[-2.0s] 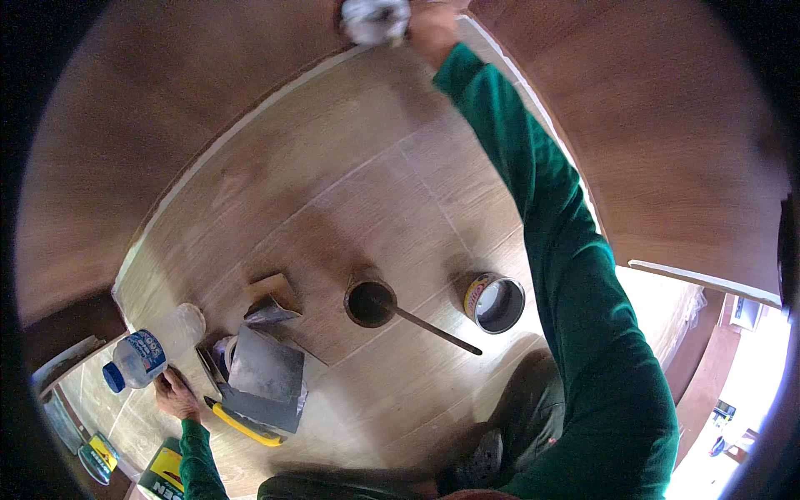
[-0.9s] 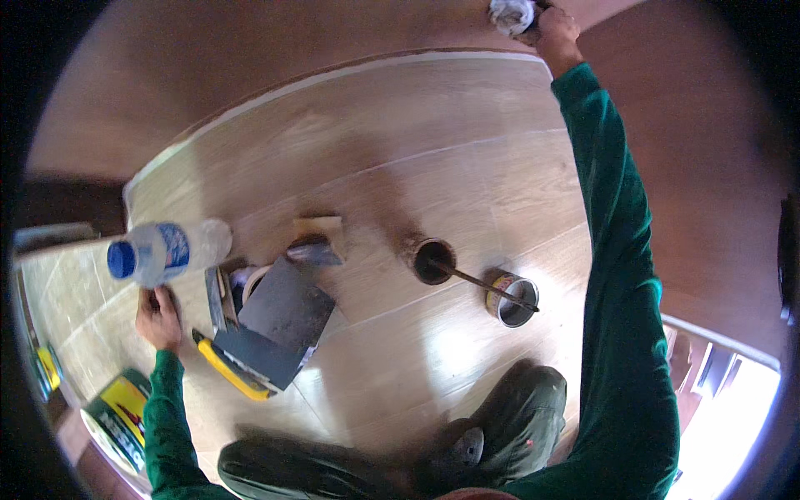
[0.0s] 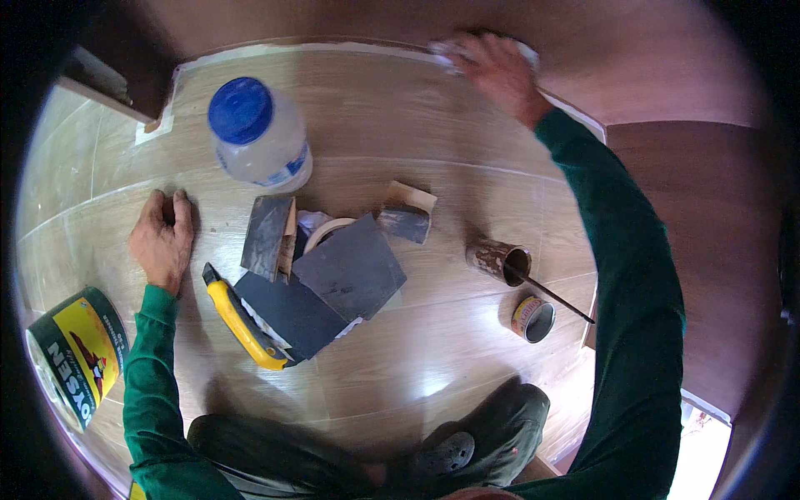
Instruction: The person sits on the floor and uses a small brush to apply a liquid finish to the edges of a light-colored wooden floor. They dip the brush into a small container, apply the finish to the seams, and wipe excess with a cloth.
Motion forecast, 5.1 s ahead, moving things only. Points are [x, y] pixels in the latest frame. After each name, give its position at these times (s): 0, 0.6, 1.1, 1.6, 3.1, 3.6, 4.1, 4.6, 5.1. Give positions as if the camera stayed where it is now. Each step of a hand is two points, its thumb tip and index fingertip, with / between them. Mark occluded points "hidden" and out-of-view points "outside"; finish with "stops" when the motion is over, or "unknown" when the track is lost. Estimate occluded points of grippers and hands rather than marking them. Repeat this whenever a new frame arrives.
stained white rag: [481, 52] [425, 18] [287, 13] [221, 25] [208, 15] [221, 18] outside outside outside
left hand: [179, 191]/[168, 212] [189, 186]/[179, 204] [193, 187]/[182, 209] [196, 190]/[185, 205] [196, 188]/[186, 204] [202, 185]/[193, 198] [198, 187]/[190, 202] stops
right hand: [477, 67]/[446, 49] [432, 41]/[396, 23] [297, 33]/[277, 24] [218, 48]/[219, 34] [227, 20]/[207, 15] [233, 24]/[221, 19] outside outside [493, 0]/outside

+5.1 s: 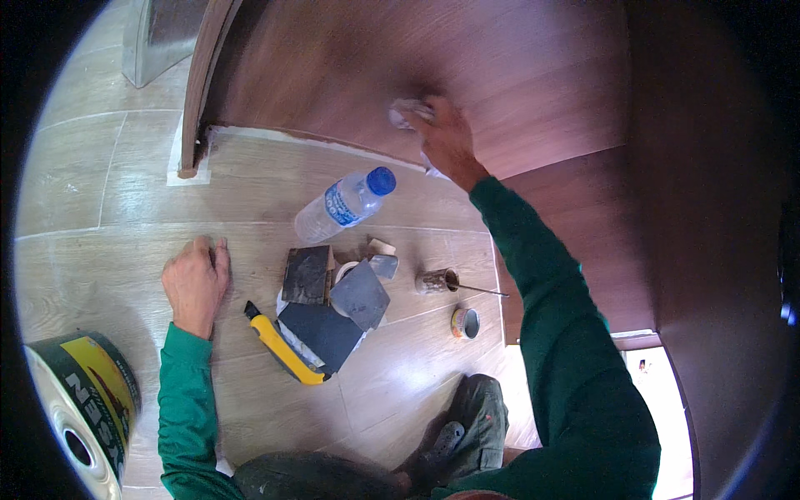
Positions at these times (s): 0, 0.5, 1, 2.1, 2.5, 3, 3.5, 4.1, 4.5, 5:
stained white rag: [410, 114] [460, 212] [423, 160] [330, 163] [456, 179] [420, 192] [444, 388] [251, 317] [221, 279] [211, 277]
left hand: [221, 241]/[204, 255] [209, 244]/[191, 265] [216, 242]/[196, 266] [196, 248]/[176, 274] [199, 241]/[182, 264] [207, 241]/[187, 262] [219, 234]/[195, 246] [178, 200]/[177, 233] [222, 248]/[204, 221] [207, 246]/[199, 220]
right hand: [427, 128]/[413, 102] [475, 191]/[467, 191] [411, 154]/[407, 149] [390, 165]/[390, 160] [461, 174]/[463, 174] [431, 180]/[429, 173] [448, 363]/[446, 338] [244, 284]/[251, 243] [316, 372]/[316, 332] [389, 404]/[380, 394]

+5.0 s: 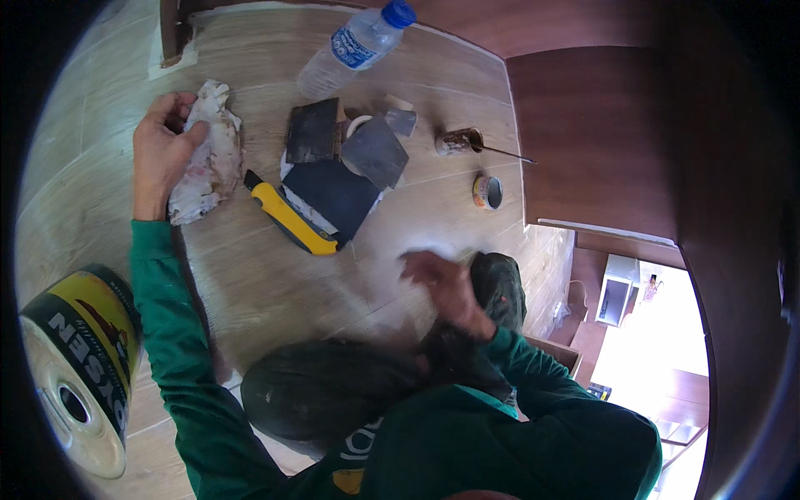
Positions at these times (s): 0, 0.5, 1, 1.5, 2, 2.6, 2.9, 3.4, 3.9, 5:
stained white rag: [209, 156] [207, 156] [206, 155] [209, 157] [208, 152] [210, 150] [207, 153] [208, 159] [204, 160] [200, 186]
pile of dark sandpaper sheets: [340, 169] [341, 164] [291, 219] stops
yellow utility knife: [288, 217] [288, 217] [243, 278] [238, 290] stops
small open tin can: [488, 191] [488, 191] [488, 191] [489, 191] [401, 197] [385, 195] stops
plastic water bottle with blue cap: [354, 49] [354, 49] [354, 49] [354, 49] [354, 49] [364, 45] [501, 206] [541, 197] [533, 186] [533, 186]
small brown-stained jar: [459, 141] [459, 141] [459, 141] [459, 141] [459, 141] [459, 141] [459, 141] [459, 141] [459, 141] [291, 56]
left hand: [202, 124]/[192, 101] [209, 124]/[193, 98] [203, 124]/[189, 100] [202, 126]/[190, 102] [204, 126]/[191, 103] [205, 124]/[195, 103] [196, 125]/[191, 103] [184, 119]/[184, 107] [180, 118]/[181, 109] [195, 137]/[199, 117]
right hand: [412, 272]/[402, 261] [381, 138]/[405, 97] [338, 187]/[356, 138] [480, 194]/[513, 187] [393, 220]/[432, 178] [337, 78]/[372, 52] [464, 225]/[485, 199] [521, 192]/[531, 200] [516, 187]/[527, 200] [275, 87]/[282, 61]

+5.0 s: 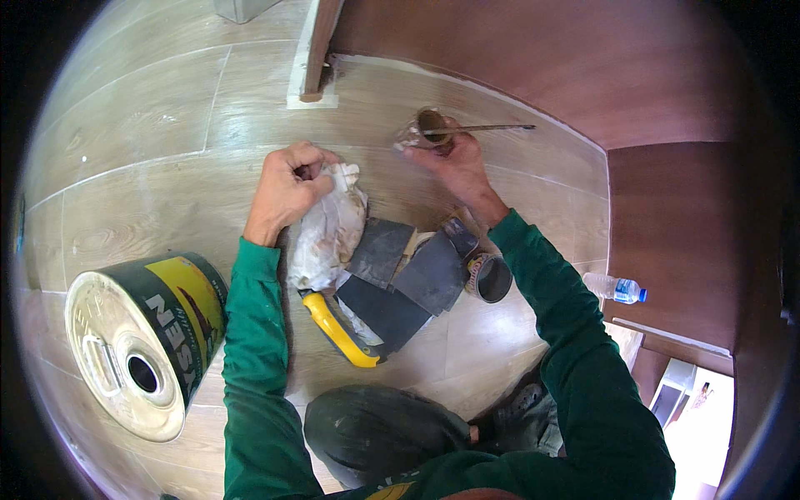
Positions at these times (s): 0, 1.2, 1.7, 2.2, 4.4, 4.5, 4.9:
stained white rag: [326, 231] [322, 248] stops
small brown-stained jar: [426, 131] [349, 146] [348, 146] [340, 143] [320, 161] stops
thin long-handled paintbrush: [481, 127] [402, 139] [412, 153] [428, 184] [389, 109] [391, 110] [383, 108]
left hand: [325, 181]/[331, 163] [346, 175]/[338, 125] [344, 173]/[339, 126] [341, 171]/[334, 129] [324, 185]/[313, 148] stops
right hand: [406, 154]/[413, 129] [382, 140]/[381, 131] [395, 149]/[391, 140] [437, 198]/[431, 180] [410, 112]/[397, 104] [409, 111]/[394, 104] [400, 108]/[382, 102]

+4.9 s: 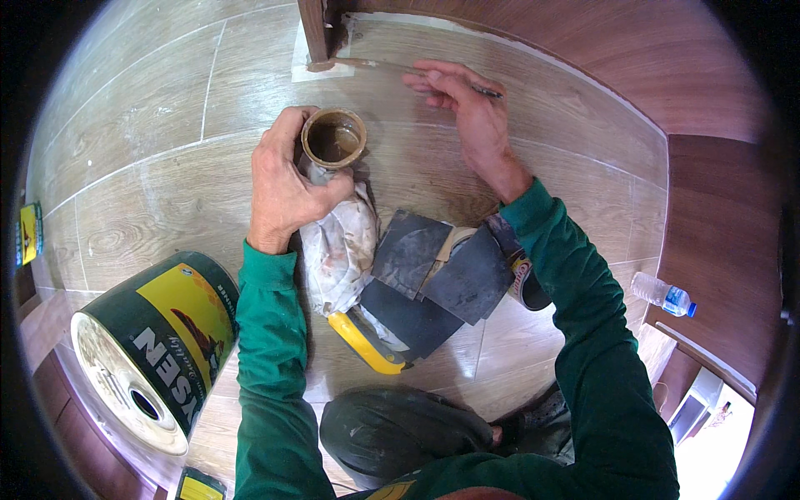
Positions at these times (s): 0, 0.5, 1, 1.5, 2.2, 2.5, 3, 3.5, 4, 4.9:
small brown-stained jar: [332, 142] [327, 143] [323, 145] [315, 147] [311, 146] [310, 148] [313, 146] [319, 145] stops
thin long-handled paintbrush: [415, 72] [417, 55] [418, 40] [418, 33] [414, 41] [413, 50] [406, 62] [416, 37] [405, 58] [412, 20]
left hand: [341, 166]/[325, 125] [338, 167]/[326, 121] [336, 170]/[324, 122] [328, 173]/[314, 121] [323, 175]/[311, 121] [324, 174]/[310, 121] [328, 175]/[313, 122] stops
right hand: [436, 72]/[414, 65] [432, 56]/[415, 49] [429, 41]/[412, 37] [425, 33]/[406, 27] [418, 35]/[398, 35] [422, 43]/[398, 44] [429, 50]/[397, 52] [428, 28]/[402, 32] [438, 44]/[404, 47] [428, 13]/[401, 19]

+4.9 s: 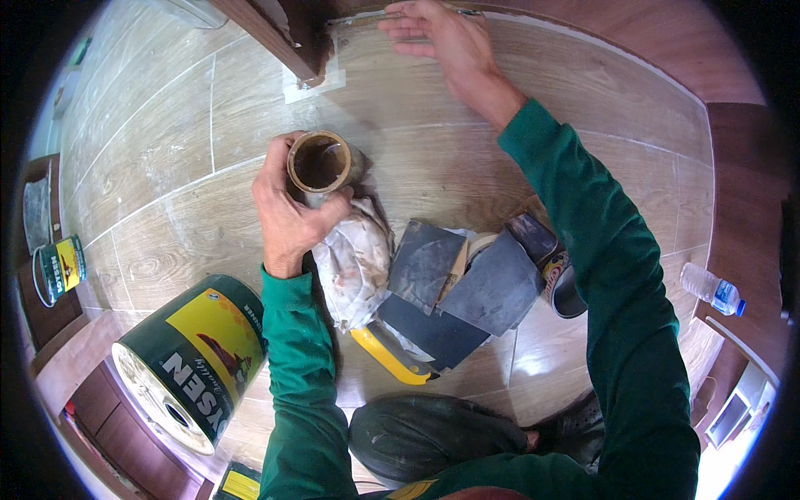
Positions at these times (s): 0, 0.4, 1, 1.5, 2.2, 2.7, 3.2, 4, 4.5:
small brown-stained jar: [322, 164] [326, 163] [342, 149] [359, 147] stops
thin long-handled paintbrush: [400, 12] [400, 11] [508, 69] [428, 176] [458, 208] [475, 218] [518, 157] [388, 51] [369, 54]
left hand: [339, 189]/[316, 144] [343, 188]/[318, 140] [351, 178]/[327, 133] [354, 174]/[328, 120] [362, 177]/[337, 136] stops
right hand: [414, 2]/[389, 13] [414, 0]/[390, 8] [581, 69]/[533, 59] [432, 184]/[414, 163] [509, 241]/[484, 206] [521, 271]/[507, 238] [541, 202]/[528, 161] [393, 65]/[382, 43] [375, 67]/[362, 46]

